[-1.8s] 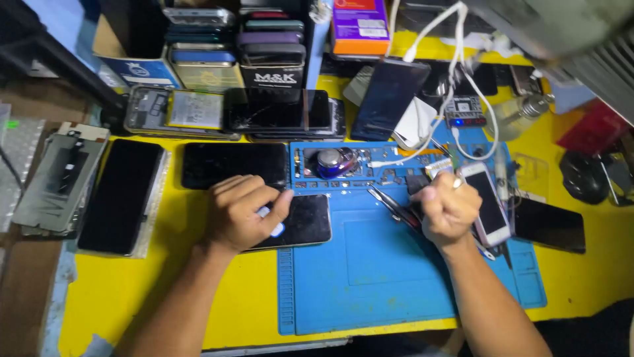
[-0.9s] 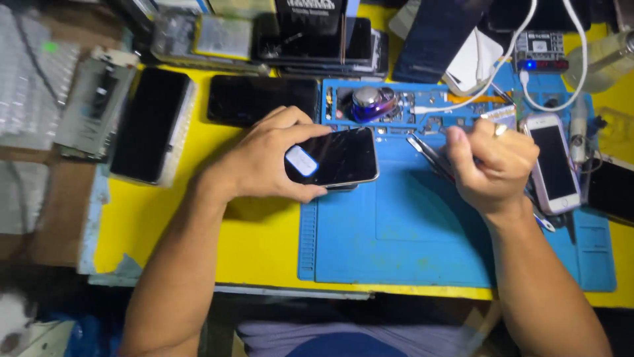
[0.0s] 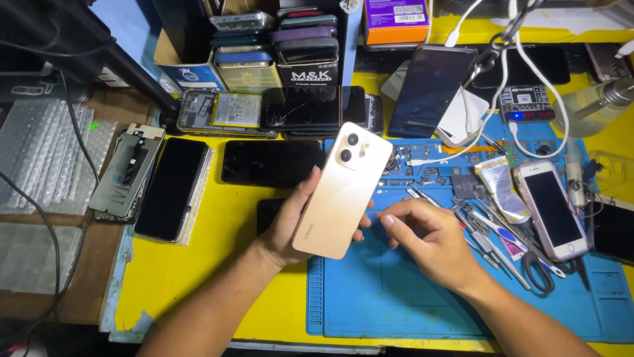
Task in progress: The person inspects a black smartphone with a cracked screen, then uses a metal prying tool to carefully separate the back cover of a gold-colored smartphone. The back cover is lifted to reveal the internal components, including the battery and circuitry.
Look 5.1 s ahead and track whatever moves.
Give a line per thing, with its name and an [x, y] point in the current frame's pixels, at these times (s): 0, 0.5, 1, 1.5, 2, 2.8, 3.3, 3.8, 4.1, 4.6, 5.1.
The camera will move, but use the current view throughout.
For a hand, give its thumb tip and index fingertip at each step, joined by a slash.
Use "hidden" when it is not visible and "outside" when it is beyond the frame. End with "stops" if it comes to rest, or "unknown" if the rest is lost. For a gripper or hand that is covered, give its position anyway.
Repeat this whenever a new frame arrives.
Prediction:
gold smartphone with cracked screen and white sticker: [343, 190] [384, 195] [398, 186] [400, 193] [392, 201] [379, 206] [377, 205] [367, 209] [344, 191] [326, 166] [335, 174]
white charging cable: [444, 160] [444, 160] [444, 160] [444, 160] [444, 160] [444, 160] [444, 160] [444, 160] [444, 160] [441, 168] [434, 202]
left hand: [314, 169]/[370, 189] [355, 200]/[356, 166] [353, 209]/[358, 181] [358, 218]/[361, 189] [365, 223]/[366, 185] [362, 221]/[352, 168] [363, 224]/[350, 173] [365, 229]/[366, 198] [345, 204]/[346, 177] [319, 165]/[329, 149] [329, 169]/[337, 150]
right hand: [386, 221]/[380, 223] [388, 220]/[382, 195] [400, 216]/[395, 194] [400, 222]/[399, 199] [395, 231]/[387, 202] [411, 222]/[385, 225] [411, 213]/[389, 224] [404, 211]/[378, 213] [420, 177]/[415, 156] [419, 178]/[424, 173] [405, 216]/[411, 204]

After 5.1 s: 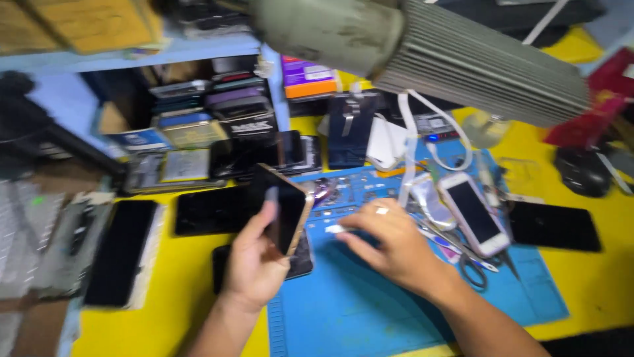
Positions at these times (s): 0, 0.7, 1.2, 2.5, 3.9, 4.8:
white charging cable: [449, 169] [448, 133] [453, 125] [368, 222] [371, 196] [372, 194]
white charging cable: [362, 222] [357, 206] stops
left hand: [270, 207]/[278, 189] [280, 214]/[282, 207] [281, 215]/[280, 213] [277, 218]/[279, 201] [291, 229]/[291, 211] [288, 221]/[289, 209]
right hand: [338, 238]/[342, 227] [443, 155]/[441, 147] [425, 143]/[436, 159] [337, 244]/[331, 244] [341, 236]/[342, 234] [338, 232]/[336, 222]

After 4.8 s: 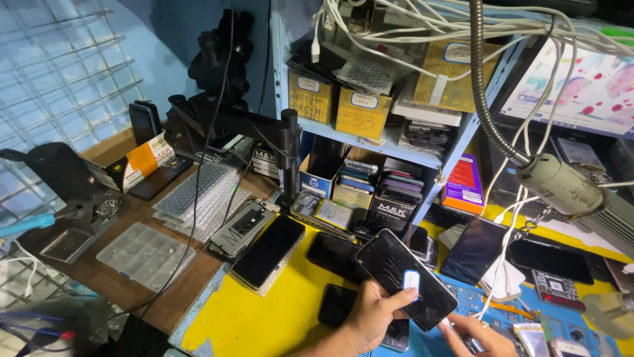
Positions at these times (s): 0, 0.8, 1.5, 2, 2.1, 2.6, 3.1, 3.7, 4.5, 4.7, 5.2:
gold smartphone with cracked screen and white sticker: [406, 280] [405, 281] [406, 283] [405, 283] [403, 284] [374, 317] outside stops
white charging cable: [482, 313] [486, 322] [488, 327] [487, 329] [487, 330] [487, 302] [553, 339] [549, 320] [542, 329] [540, 330] [558, 328]
left hand: [417, 291]/[419, 283] [417, 291]/[420, 286] [416, 291]/[419, 283] [416, 292]/[420, 282] [416, 294]/[419, 284] [400, 296]/[403, 294] outside [534, 317]/[526, 319] [537, 293]/[546, 297] [535, 292]/[544, 296] [563, 312]/[563, 311]
right hand: [441, 329]/[441, 320] [439, 333]/[441, 323] [441, 331]/[445, 322] [445, 335]/[447, 328] [444, 336]/[447, 327] [472, 320]/[472, 299] [573, 317]/[572, 316] [555, 313]/[557, 317] [550, 309]/[553, 316] [551, 310]/[553, 316] [570, 323]/[559, 313]

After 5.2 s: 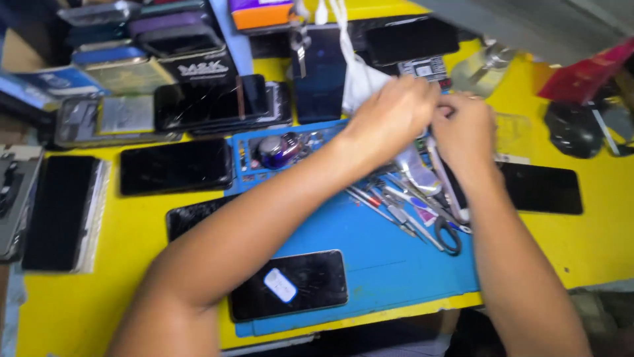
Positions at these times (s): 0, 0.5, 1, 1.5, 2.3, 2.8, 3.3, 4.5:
gold smartphone with cracked screen and white sticker: [288, 285] [288, 285] [295, 279] [299, 276] [311, 268] [271, 227] [255, 213] [279, 217]
black smartphone with shattered screen: [213, 217] [228, 220] [229, 225] [189, 239] [153, 244] stops
white charging cable: [428, 124] [415, 136] stops
left hand: [428, 107]/[428, 106] [227, 257]/[219, 203] [228, 260]/[220, 204] [185, 266]/[171, 226] [309, 303]/[315, 253] [251, 221]/[288, 200] [242, 204]/[282, 190] [238, 201]/[293, 194]
right hand: [440, 111]/[430, 105] [361, 280]/[355, 242] [330, 312]/[327, 250] [336, 304]/[336, 249] [408, 233]/[410, 213] [436, 235]/[430, 227] [457, 202]/[447, 181] [431, 195]/[432, 181]

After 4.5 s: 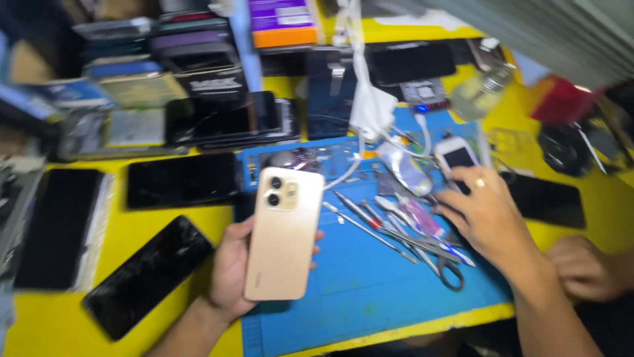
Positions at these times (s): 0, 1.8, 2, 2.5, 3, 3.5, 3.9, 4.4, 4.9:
gold smartphone with cracked screen and white sticker: [284, 234] outside outside outside outside outside outside outside outside
thin metal prying tool: hidden [435, 320] [420, 345] [384, 346] [375, 348] [358, 352] [367, 343] [378, 332] [390, 321]
left hand: [252, 218]/[305, 210] [318, 343]/[377, 348] [318, 341]/outside [319, 337]/outside [319, 328]/[385, 344] [322, 335]/outside [320, 332]/[372, 353] [321, 347]/outside [320, 346]/outside
right hand: [436, 211]/[436, 197] [384, 307]/[379, 304] [365, 353]/[368, 344] [351, 354]/[353, 342] outside/[352, 343] outside/[357, 356] outside/[341, 351] outside/[332, 347] [340, 349]/[342, 340]

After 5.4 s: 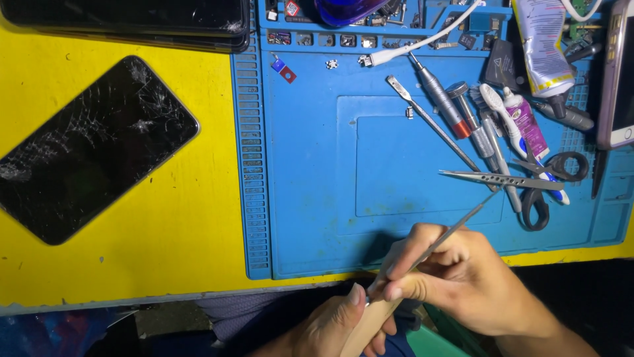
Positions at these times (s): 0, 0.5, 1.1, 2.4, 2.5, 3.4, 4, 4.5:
gold smartphone with cracked screen and white sticker: [367, 327] [372, 332] [378, 342] [367, 353] [371, 354] [345, 246] [359, 253] [364, 249]
thin metal prying tool: [438, 242] [444, 249] [439, 262] [391, 281] [412, 277] [554, 260] [566, 270] [528, 263]
left hand: [357, 284]/[388, 338] [354, 281]/[394, 346] outside/[408, 298] [391, 299]/outside outside/[410, 330] [327, 276]/[350, 248] [345, 280]/[362, 258] [357, 272]/[377, 253]
right hand: [391, 292]/[394, 282] [401, 300]/[407, 287] [395, 310]/[399, 310] [368, 326]/[383, 330] [384, 332]/[394, 334] [440, 254]/[472, 247] [437, 254]/[469, 252] [431, 252]/[462, 254]

